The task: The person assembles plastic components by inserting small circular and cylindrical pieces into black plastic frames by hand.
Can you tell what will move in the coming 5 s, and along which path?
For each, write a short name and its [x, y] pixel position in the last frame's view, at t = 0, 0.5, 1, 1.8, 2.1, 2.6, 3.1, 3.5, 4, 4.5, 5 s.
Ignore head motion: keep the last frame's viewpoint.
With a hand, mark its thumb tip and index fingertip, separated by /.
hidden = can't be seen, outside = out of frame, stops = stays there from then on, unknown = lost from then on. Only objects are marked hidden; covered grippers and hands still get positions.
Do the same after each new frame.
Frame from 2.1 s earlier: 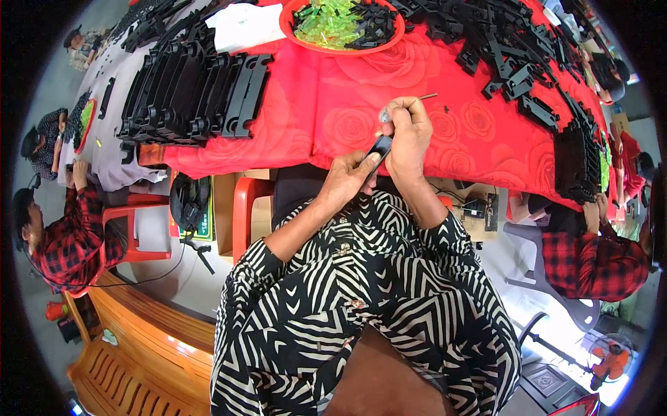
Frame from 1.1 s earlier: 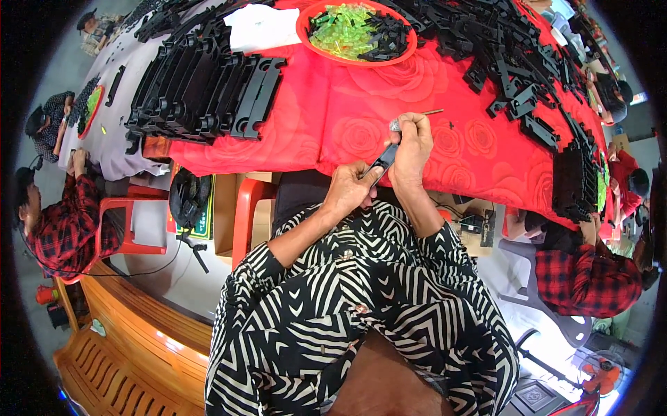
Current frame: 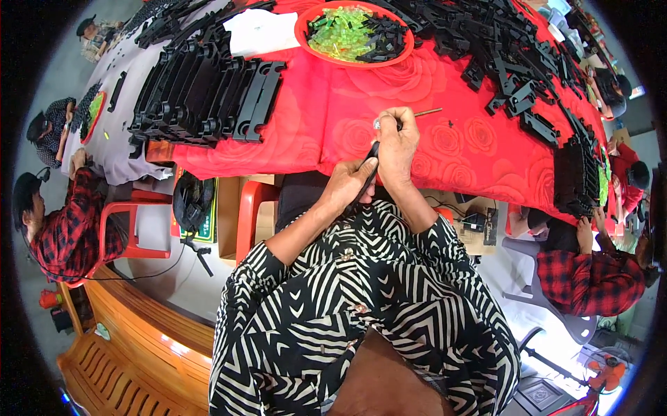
long black plastic frame: [371, 159] [340, 133] [333, 121] [315, 162] [318, 164] [315, 172] [318, 180] [318, 179] [319, 182] [331, 167] [335, 170]
left hand: [373, 159]/[375, 179] [346, 139]/[351, 142] [331, 130]/[341, 135] [284, 115]/[300, 131] [289, 117]/[309, 136] [290, 127]/[308, 147] [296, 136]/[317, 158] [295, 134]/[312, 157] [302, 140]/[317, 163] [318, 121]/[332, 143] [325, 124]/[338, 148]
right hand: [384, 114]/[385, 117] [380, 117]/[383, 107] [345, 150]/[345, 135] [330, 173]/[339, 177] [332, 173]/[339, 184] [325, 179]/[333, 187] [329, 187]/[326, 187] [326, 184]/[331, 179] [326, 188]/[326, 184] [337, 178]/[333, 175] [339, 174]/[336, 174]

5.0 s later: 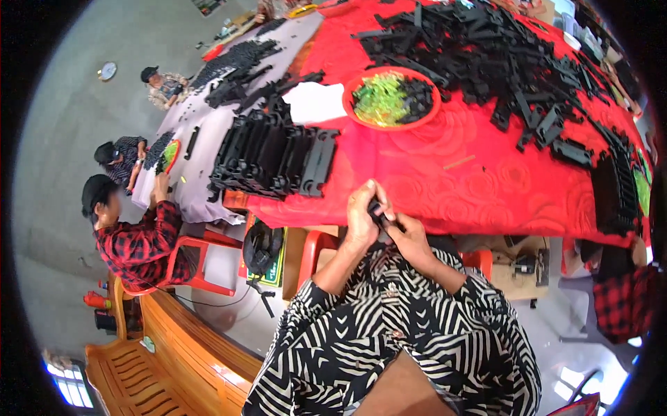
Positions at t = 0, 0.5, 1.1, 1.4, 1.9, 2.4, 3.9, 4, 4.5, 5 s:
long black plastic frame: [381, 219] [374, 217] [378, 215] [373, 215] [380, 202] [382, 195] [386, 210] [385, 210] [390, 216] [392, 207]
left hand: [369, 181]/[381, 200] [350, 174]/[362, 190] [361, 174]/[373, 193] [348, 173]/[359, 187] [332, 180]/[332, 176] [378, 199]/[376, 195] [391, 221]/[389, 220] [389, 220]/[388, 217] [391, 226]/[389, 223] [380, 211]/[379, 202]
right hand: [386, 223]/[385, 224] [384, 225]/[386, 228] [384, 223]/[393, 232] [382, 226]/[384, 229] [390, 221]/[388, 226] [392, 220]/[394, 214] [398, 223]/[400, 219] [396, 222]/[399, 219] [396, 223]/[400, 224] [397, 216]/[396, 218]

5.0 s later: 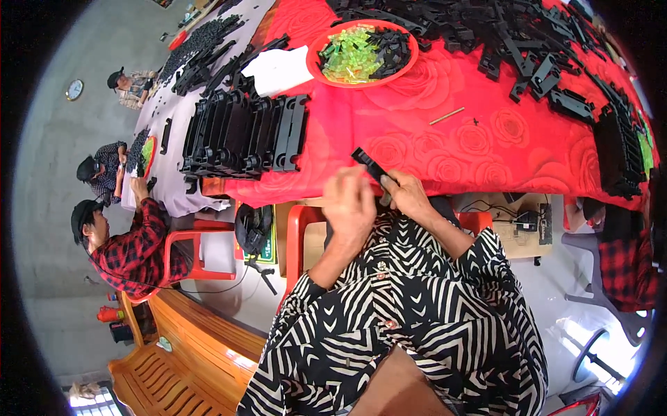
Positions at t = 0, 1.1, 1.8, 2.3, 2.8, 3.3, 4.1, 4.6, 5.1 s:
long black plastic frame: [376, 171] [361, 201] [364, 201] [365, 204] [368, 205] [360, 194] [378, 167] stops
left hand: [361, 180]/[358, 170] [334, 153]/[344, 182] [338, 154]/[350, 182] [338, 159]/[348, 185] [347, 161]/[353, 194] [328, 145]/[339, 171] [345, 166]/[327, 153] [372, 169]/[363, 152] [383, 175]/[375, 155]
right hand: [383, 180]/[382, 182] [371, 204]/[375, 200] [376, 204]/[376, 198] [380, 207]/[375, 186] [380, 207]/[379, 195] [373, 198]/[371, 187] [384, 189]/[383, 187] [386, 189]/[388, 185] [388, 189]/[389, 183]

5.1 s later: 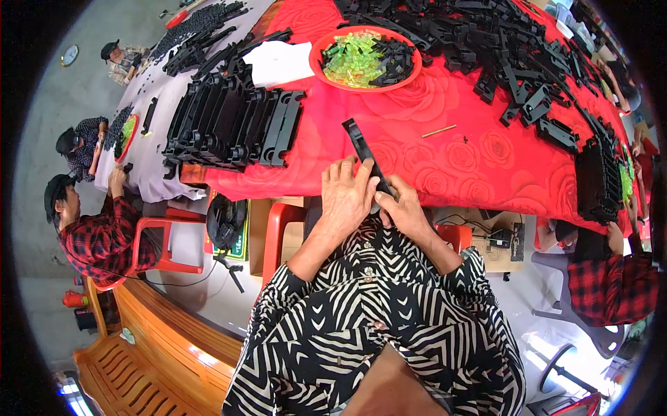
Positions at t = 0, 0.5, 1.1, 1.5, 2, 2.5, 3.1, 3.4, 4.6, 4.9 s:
long black plastic frame: [373, 170] [373, 173] [366, 169] [350, 171] [361, 184] [362, 187] [362, 188] [365, 188] [365, 179] [363, 181]
thin wooden stick: [439, 131] [439, 131] [439, 131] [419, 143] [391, 162] [359, 182] [359, 184] [359, 184] hidden hidden
left hand: [374, 180]/[369, 160] [362, 172]/[364, 159] [364, 170]/[366, 176] [348, 176]/[347, 179] [361, 190]/[363, 204] [365, 187]/[365, 200] [363, 187]/[363, 205] stops
right hand: [377, 195]/[377, 189] [379, 197]/[376, 187] [369, 202]/[372, 186] [419, 137]/[419, 128] [433, 119]/[433, 114] [366, 136]/[357, 128] [367, 140]/[357, 133] [374, 139]/[364, 133] [384, 126]/[381, 119] [375, 128]/[371, 123]

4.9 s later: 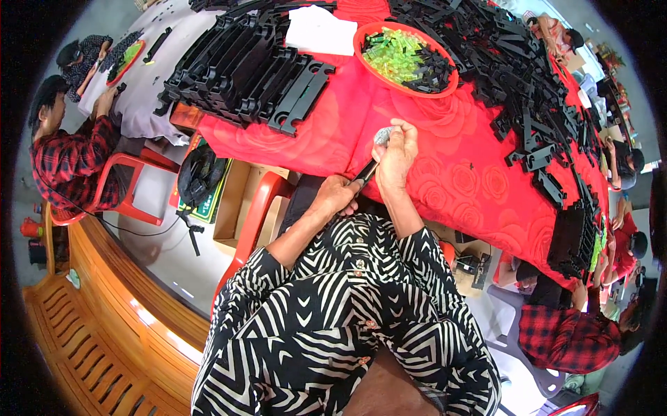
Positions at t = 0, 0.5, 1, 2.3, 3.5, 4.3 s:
long black plastic frame: [364, 175] [364, 174] [363, 174] [361, 185] [367, 176] [372, 164]
left hand: [361, 180]/[355, 198] [362, 179]/[355, 198] [361, 180]/[359, 193] [368, 182]/[359, 198] [362, 183]/[367, 185] [369, 169]/[369, 181]
right hand: [396, 128]/[395, 122] [390, 126]/[387, 119] [389, 124]/[387, 118] [376, 137]/[365, 137] unknown

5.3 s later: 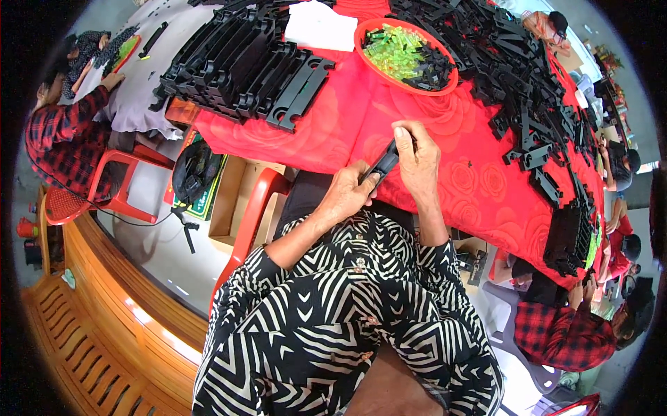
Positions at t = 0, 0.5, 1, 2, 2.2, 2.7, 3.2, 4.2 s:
long black plastic frame: [381, 166] [378, 166] [378, 167] [366, 175] stops
left hand: [377, 176]/[372, 183] [374, 174]/[371, 182] [373, 174]/[369, 182] [361, 180]/[360, 188] stops
right hand: [398, 129]/[397, 128] [393, 130]/[396, 129] [398, 132]/[397, 130] [409, 136]/[411, 119] [400, 139]/[400, 122] [400, 138]/[398, 124] [394, 141]/[386, 133] [393, 135]/[382, 127]

